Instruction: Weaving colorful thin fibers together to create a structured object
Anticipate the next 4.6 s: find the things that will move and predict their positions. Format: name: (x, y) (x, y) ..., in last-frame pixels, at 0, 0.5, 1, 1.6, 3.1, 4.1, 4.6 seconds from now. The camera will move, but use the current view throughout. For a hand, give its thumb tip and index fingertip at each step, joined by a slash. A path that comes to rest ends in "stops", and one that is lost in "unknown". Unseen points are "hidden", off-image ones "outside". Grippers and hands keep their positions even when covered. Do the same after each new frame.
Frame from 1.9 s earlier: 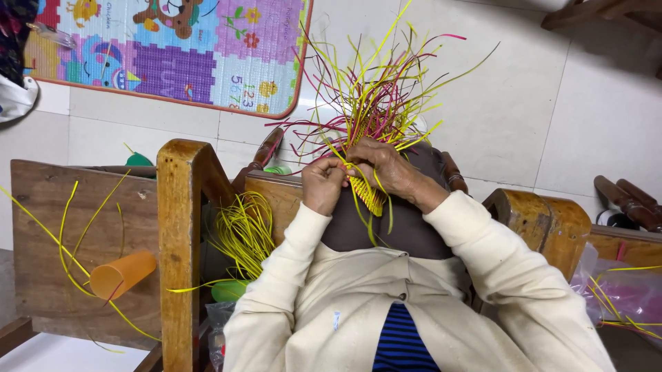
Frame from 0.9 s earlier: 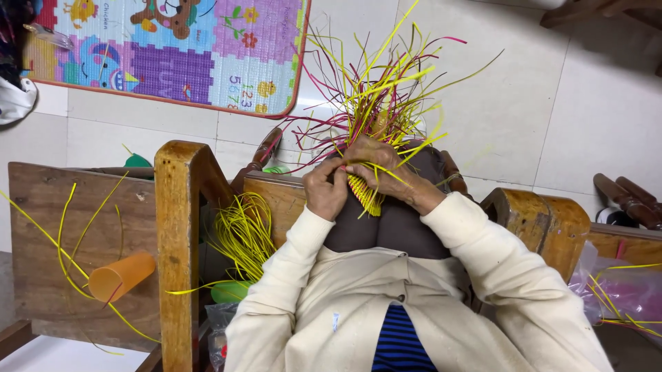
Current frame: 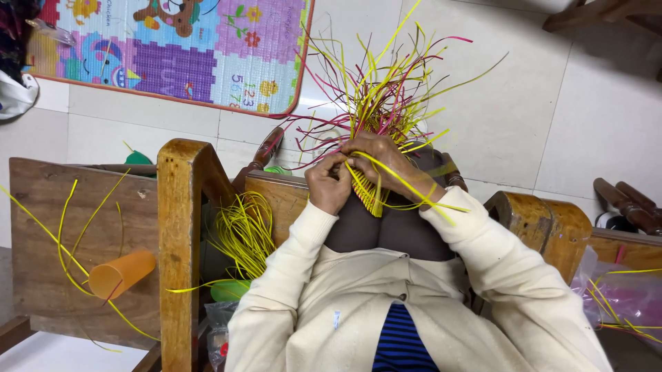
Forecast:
yellow and pink woven fiber piece: (371, 138) (371, 140) (372, 139) (374, 143) (368, 153) (371, 160) (365, 144)
left hand: (343, 164)/(347, 159) (343, 164)/(347, 167) (343, 167)/(345, 166) (343, 164)/(348, 169) (359, 193)/(358, 190) (345, 179)/(340, 174) (350, 175)/(346, 170)
right hand: (350, 158)/(345, 154) (355, 163)/(348, 165) (348, 145)/(344, 143) (367, 195)/(353, 188) (355, 190)/(364, 177) (354, 229)/(351, 232) (357, 185)/(348, 178)

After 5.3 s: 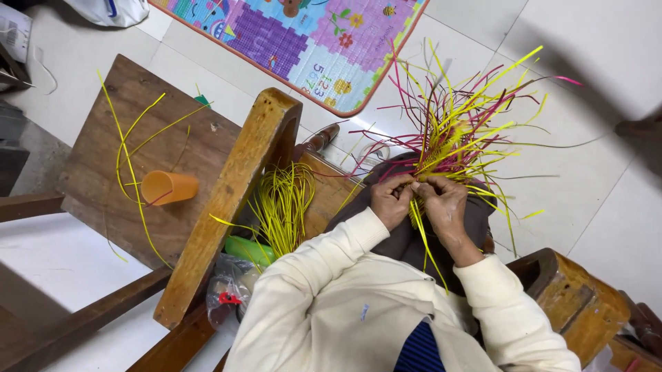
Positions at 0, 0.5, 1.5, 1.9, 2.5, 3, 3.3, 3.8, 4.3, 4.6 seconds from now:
yellow and pink woven fiber piece: (437, 157) (437, 152) (445, 171) (430, 169) (436, 159) (429, 160) (431, 161) (439, 163) stops
left hand: (416, 184)/(417, 180) (415, 187)/(417, 178) (420, 188)/(413, 185) (399, 189)/(399, 190) (401, 191)/(403, 191) (400, 185)/(401, 191) (401, 182)/(405, 189) (408, 189)/(410, 189) stops
right hand: (417, 183)/(417, 179) (414, 182)/(416, 178) (370, 237)/(369, 240) (404, 210)/(400, 206) (407, 186)/(403, 181) (401, 200)/(403, 193) (408, 189)/(409, 190) (427, 180)/(431, 185) (439, 173)/(436, 173) (484, 157)/(497, 151)

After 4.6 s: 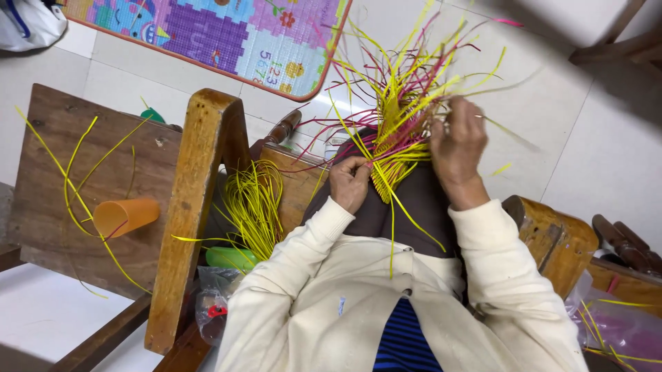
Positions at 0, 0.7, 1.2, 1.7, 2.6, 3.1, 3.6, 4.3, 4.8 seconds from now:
right hand: (434, 121)/(444, 113) (368, 166)/(365, 159) (397, 152)/(391, 149) (431, 160)/(427, 165) (384, 155)/(379, 152) (381, 157)/(382, 158) (379, 162)/(371, 151) (379, 160)/(372, 158) (376, 155)/(373, 147)

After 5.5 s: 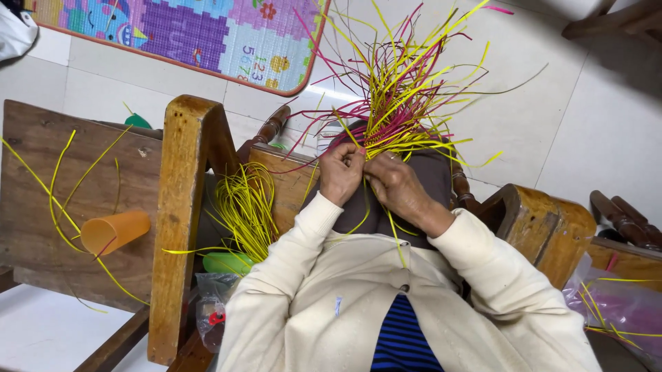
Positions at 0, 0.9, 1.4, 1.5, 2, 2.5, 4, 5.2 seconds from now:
yellow and pink woven fiber piece: (383, 132) (387, 118) (387, 123) (387, 124) (391, 121) (392, 120) (383, 131) (385, 126)
right hand: (367, 175)/(365, 173) (360, 151)/(362, 156) (376, 156)/(371, 147) (374, 155)/(368, 144) (370, 149)/(371, 143) (368, 149)/(369, 150) (369, 176)/(371, 177) (371, 154)/(369, 155)

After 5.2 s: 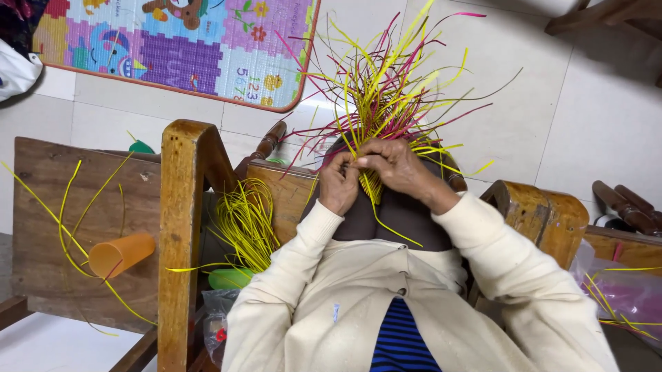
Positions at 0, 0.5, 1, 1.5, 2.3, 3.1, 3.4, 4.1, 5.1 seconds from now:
left hand: (352, 165)/(359, 163) (353, 164)/(358, 161) (348, 165)/(355, 161) (349, 161)/(354, 156) (354, 157)/(356, 152) (353, 155)/(355, 158) (346, 144)/(352, 154) (350, 178)/(354, 173) (350, 152)/(355, 154)
right hand: (360, 160)/(358, 162) (365, 168)/(360, 162) (364, 168)/(355, 166) (353, 150)/(352, 148) (358, 152)/(356, 151) (366, 161)/(360, 162) (362, 175)/(363, 164) (365, 162)/(363, 152) (362, 172)/(358, 167)

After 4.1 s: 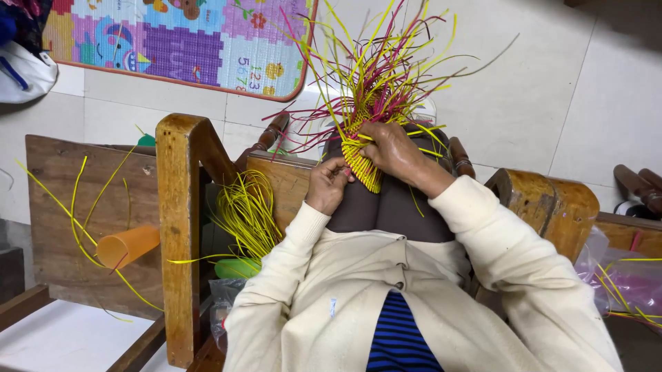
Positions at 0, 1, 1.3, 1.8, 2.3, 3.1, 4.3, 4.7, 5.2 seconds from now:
yellow and pink woven fiber piece: (364, 126) (367, 125) (367, 127) (364, 136) (366, 139) (367, 139) (371, 134) (370, 139) (366, 147)
left hand: (349, 169)/(353, 164) (347, 143)/(353, 145) (348, 147)/(352, 150) (351, 164)/(350, 169) (355, 168)/(354, 175) (355, 171)/(355, 179) (357, 166)/(354, 163) (354, 163)/(353, 162) (344, 173)/(343, 172)
right hand: (362, 152)/(360, 143) (360, 163)/(356, 158) (354, 164)/(352, 157) (359, 171)/(353, 153) (361, 179)/(358, 166) (361, 174)/(362, 164) (360, 158)/(359, 160) (329, 185)/(327, 189) (305, 231)/(298, 233)

